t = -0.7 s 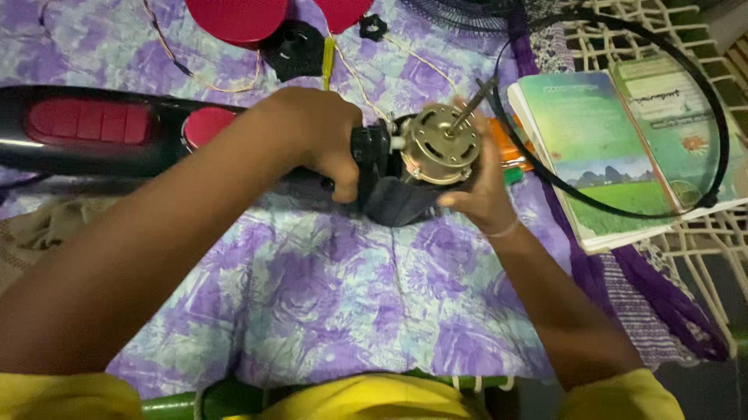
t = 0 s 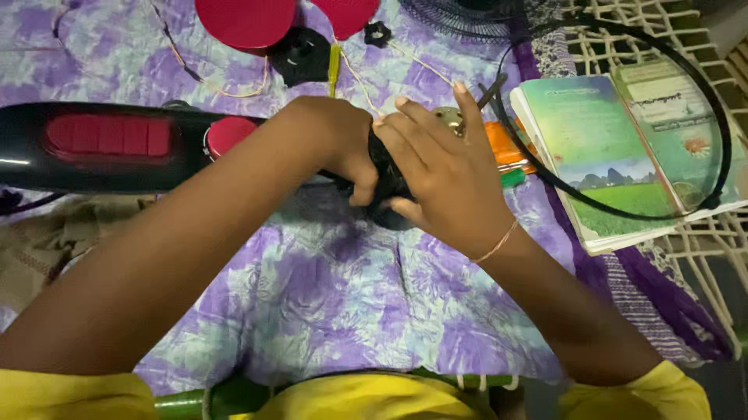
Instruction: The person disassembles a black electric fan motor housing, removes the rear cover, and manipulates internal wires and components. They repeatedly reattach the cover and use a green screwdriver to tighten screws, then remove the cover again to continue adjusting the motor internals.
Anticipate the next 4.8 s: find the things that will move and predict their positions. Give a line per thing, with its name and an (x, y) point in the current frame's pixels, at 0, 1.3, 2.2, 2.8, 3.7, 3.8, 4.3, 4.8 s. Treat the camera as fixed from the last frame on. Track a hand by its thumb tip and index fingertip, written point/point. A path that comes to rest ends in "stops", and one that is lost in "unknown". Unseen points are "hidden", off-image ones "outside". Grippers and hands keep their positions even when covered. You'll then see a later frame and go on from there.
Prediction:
black electric fan body with motor: (376, 163) (376, 163) (375, 158) (351, 166) (328, 139) (333, 140) (347, 148) (354, 151)
left hand: (347, 202)/(341, 167) (470, 60)/outside (445, 94)/(436, 63) (411, 129)/(414, 139) (326, 173)/(312, 125) (334, 179)/(316, 133) (346, 195)/(325, 150) (355, 193)/(342, 152)
right hand: (394, 207)/(380, 126) (418, 200)/(458, 112) (415, 212)/(450, 114) (406, 209)/(442, 124) (401, 214)/(429, 140) (415, 216)/(445, 141) (436, 230)/(472, 145) (442, 232)/(483, 140)

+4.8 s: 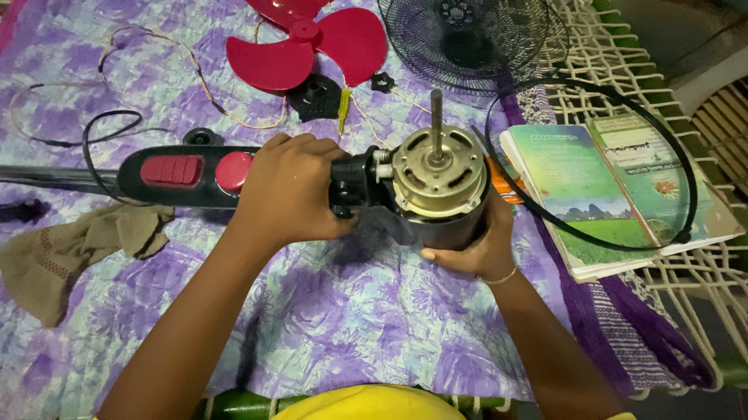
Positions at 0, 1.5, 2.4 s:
black electric fan body with motor: (348, 181) (320, 199) (331, 192)
left hand: (349, 217)/(338, 181) (322, 216)/(331, 178) (323, 215)/(318, 173)
right hand: (426, 252)/(458, 173) (402, 256)/(423, 180) (396, 245)/(427, 160)

